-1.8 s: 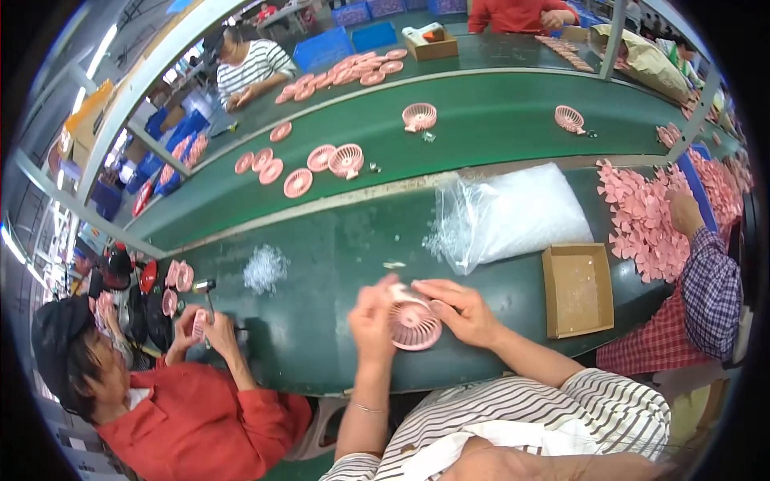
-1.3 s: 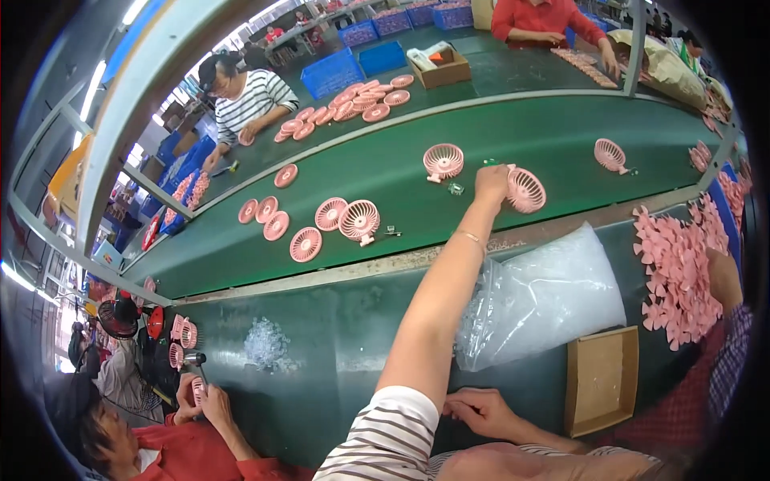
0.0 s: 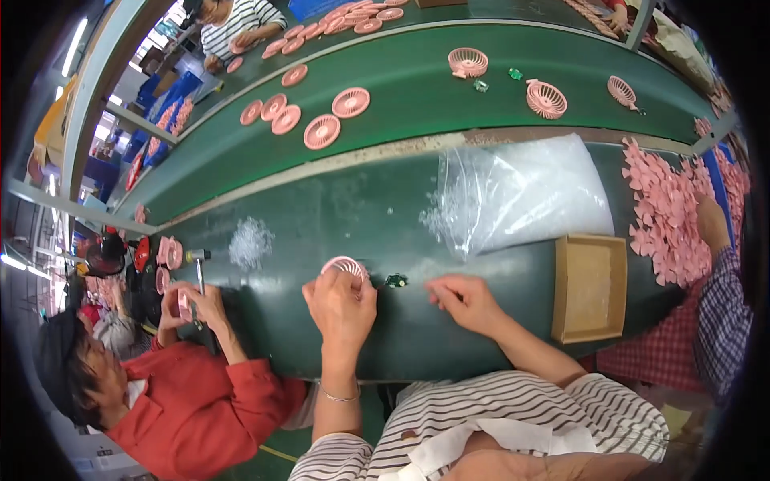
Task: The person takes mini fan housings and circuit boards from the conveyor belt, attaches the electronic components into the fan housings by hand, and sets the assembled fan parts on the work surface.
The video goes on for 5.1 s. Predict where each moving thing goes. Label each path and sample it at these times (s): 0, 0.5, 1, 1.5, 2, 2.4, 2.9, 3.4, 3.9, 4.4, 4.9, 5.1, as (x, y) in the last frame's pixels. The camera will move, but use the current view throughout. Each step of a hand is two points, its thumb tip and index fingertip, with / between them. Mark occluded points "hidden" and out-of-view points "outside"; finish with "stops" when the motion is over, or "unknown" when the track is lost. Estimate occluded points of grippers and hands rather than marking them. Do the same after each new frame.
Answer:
pink fan housing with circuit board: (345, 273) (348, 308) (347, 311) (345, 291) (428, 96) (444, 87) stops
left hand: (364, 281)/(358, 287) (347, 315)/(346, 305) (360, 337)/(361, 313) (373, 309)/(379, 292) (446, 112)/(450, 103) (429, 134)/(426, 114) (440, 302)/(437, 267) (431, 286)/(431, 279) (435, 291)/(435, 278) (436, 296)/(441, 272) (443, 303)/(442, 295) (440, 299)/(439, 288)
right hand: (437, 290)/(429, 285) (404, 208)/(394, 195) (397, 225)/(401, 217) (420, 294)/(418, 291) (429, 311)/(424, 309) (441, 304)/(437, 300) (458, 276)/(459, 279) (460, 279)/(458, 283) (459, 279)/(458, 284) (456, 281)/(458, 285) (474, 290)/(473, 295) (469, 294)/(468, 297)

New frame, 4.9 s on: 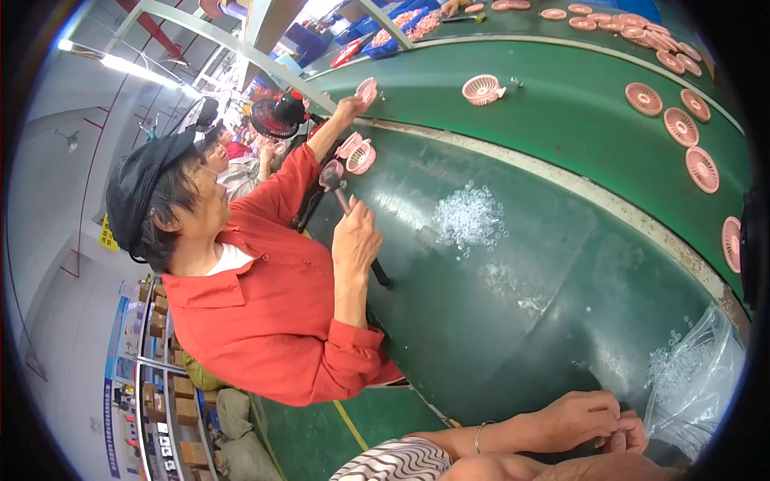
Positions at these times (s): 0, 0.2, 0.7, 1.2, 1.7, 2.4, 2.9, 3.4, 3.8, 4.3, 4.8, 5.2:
pink fan housing with circuit board: (481, 89) (481, 89) (481, 89) (481, 89) (481, 89) (481, 89) (481, 89) (563, 101) (592, 114) (678, 176) stops
left hand: (605, 430)/(612, 424) (607, 426)/(617, 418) (610, 415)/(621, 407) (610, 414)/(620, 405) (611, 413)/(625, 403) (587, 336)/(595, 325) (608, 272)/(605, 265) (561, 117)/(554, 116) (613, 152)/(607, 134) (537, 359)/(543, 342) (567, 347)/(573, 326) (591, 288)/(592, 285)
right hand: (621, 425)/(614, 426) (617, 429)/(612, 427) (622, 418)/(618, 418) (621, 421)/(612, 421) (626, 412)/(617, 416) (611, 412)/(613, 403) (612, 412)/(615, 403) (599, 424)/(601, 415) (604, 419)/(608, 410) (606, 407)/(609, 395) (593, 405)/(596, 394) (583, 376)/(584, 369)

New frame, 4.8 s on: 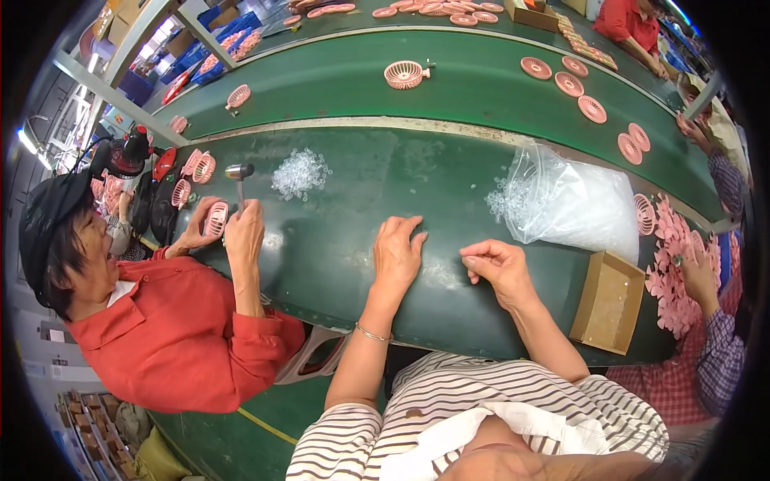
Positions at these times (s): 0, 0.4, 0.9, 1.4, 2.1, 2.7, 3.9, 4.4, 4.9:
pink fan housing with circuit board: (215, 219) (215, 219) (215, 219) (215, 219) (380, 188) (428, 261) (454, 279) (450, 275) (450, 267)
left hand: (421, 237)/(417, 219) (420, 187)/(419, 185) (471, 194)/(471, 185) (466, 199)/(466, 180) (398, 210)/(398, 196) (428, 241)/(424, 210) (440, 261)/(449, 235) (437, 257)/(444, 232) (435, 253)/(433, 230)
right hand: (467, 259)/(465, 252) (445, 246)/(443, 242) (468, 235)/(465, 227) (468, 238)/(464, 230) (461, 238)/(455, 231) (465, 238)/(462, 230) (466, 235)/(460, 228) (460, 247)/(451, 230) (466, 225)/(457, 214)

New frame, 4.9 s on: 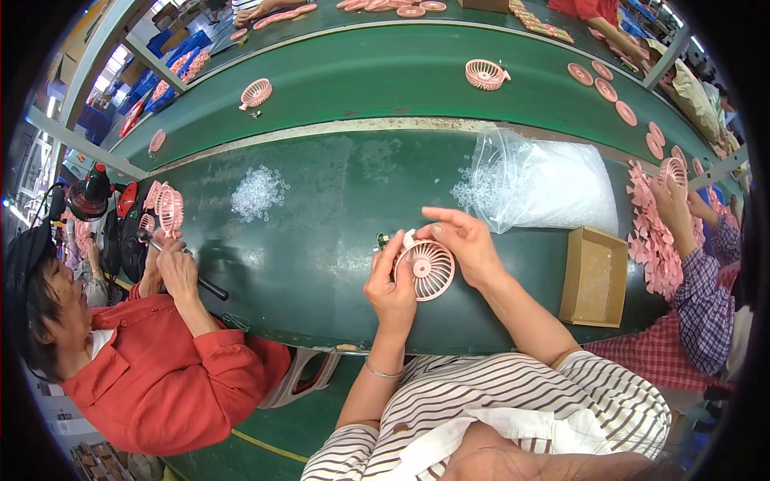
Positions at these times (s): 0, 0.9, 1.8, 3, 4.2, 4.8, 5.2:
pink fan housing with circuit board: (425, 269) (423, 289) (424, 285) (409, 285) (460, 87) (480, 82) (480, 82)
pink fan housing with circuit board: (256, 93) (256, 93) (256, 93) (256, 93) (256, 93) (357, 62) (391, 61)
left hand: (406, 258)/(400, 235) (412, 260)/(411, 241) (412, 261)/(407, 249) (405, 260)/(398, 248) (448, 81)/(436, 73) (335, 78)/(322, 81) (372, 73)/(372, 78)
right hand: (434, 226)/(423, 215) (455, 206)/(454, 195) (431, 240)/(424, 233) (415, 261)/(408, 237) (449, 246)/(439, 239) stops

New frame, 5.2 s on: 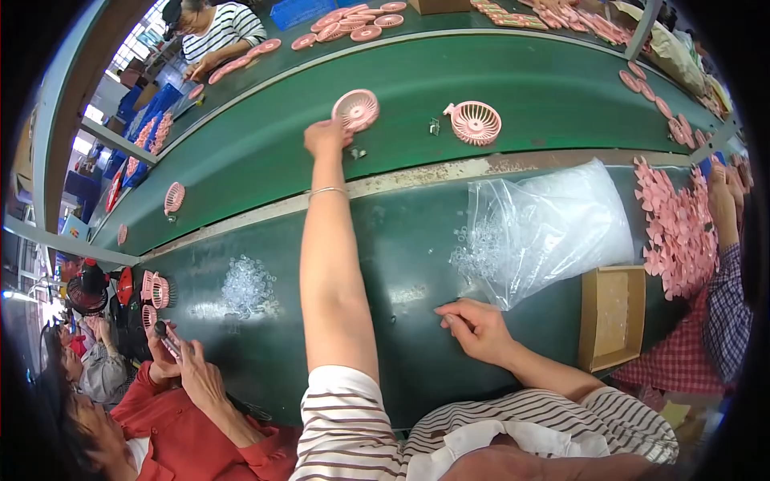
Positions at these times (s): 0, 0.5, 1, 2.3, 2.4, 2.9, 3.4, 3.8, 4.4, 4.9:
pink fan housing with circuit board: (355, 111) (397, 100) stops
pink fan housing with circuit board: (174, 197) (174, 197) (174, 197) (205, 176) (206, 175) (328, 196) (417, 343) (426, 332) (442, 341) (438, 348)
left hand: (340, 116)/(342, 122) (440, 246)/(437, 237) (448, 310)/(441, 286) (223, 178)/(213, 171) (224, 182)/(215, 174) (327, 228)/(322, 228) (395, 374)/(368, 354) (398, 323)/(386, 298) (420, 331)/(423, 301) (417, 332)/(420, 309)
right hand: (450, 317)/(443, 311) (456, 302)/(446, 298) (463, 311)/(455, 301) (463, 327)/(456, 320) (464, 328)/(456, 324) (464, 321)/(456, 311) (455, 307)/(446, 296) (452, 300)/(447, 291) (453, 298)/(450, 288) (442, 311)/(442, 300)

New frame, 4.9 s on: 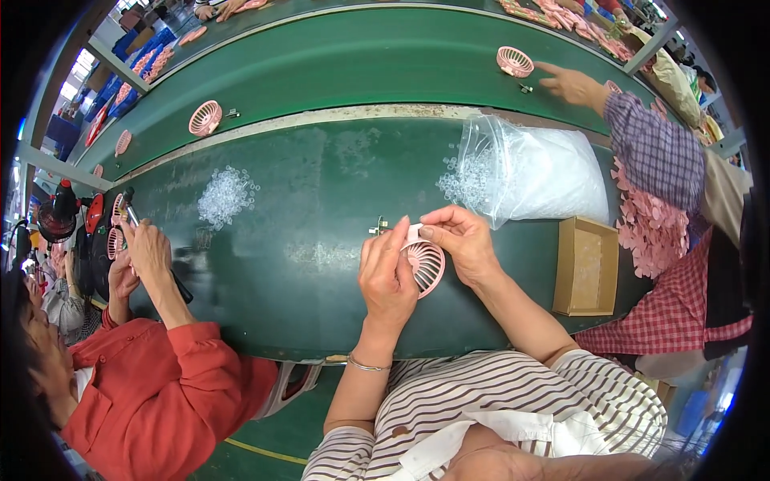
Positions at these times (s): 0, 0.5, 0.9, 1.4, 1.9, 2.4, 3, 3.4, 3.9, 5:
pink fan housing with circuit board: (419, 267) (418, 265) (415, 264) (414, 264) (413, 264) (405, 266) (397, 266) (395, 270) (396, 266) (395, 263)
left hand: (398, 249)/(406, 221) (395, 251)/(406, 221) (394, 250)/(401, 219) (393, 248)/(399, 220) (393, 249)/(399, 220) (385, 247)/(390, 220) (376, 250)/(366, 221) (374, 247)/(369, 221) (373, 246)/(366, 221) (374, 249)/(373, 222)
right hand: (425, 230)/(425, 220) (428, 227)/(424, 216) (427, 231)/(421, 217) (422, 228)/(419, 218) (423, 226)/(418, 218) (412, 234)/(403, 215) (399, 226)/(388, 213) (391, 218)/(389, 208) (450, 156)/(453, 153) (400, 213)/(397, 212)

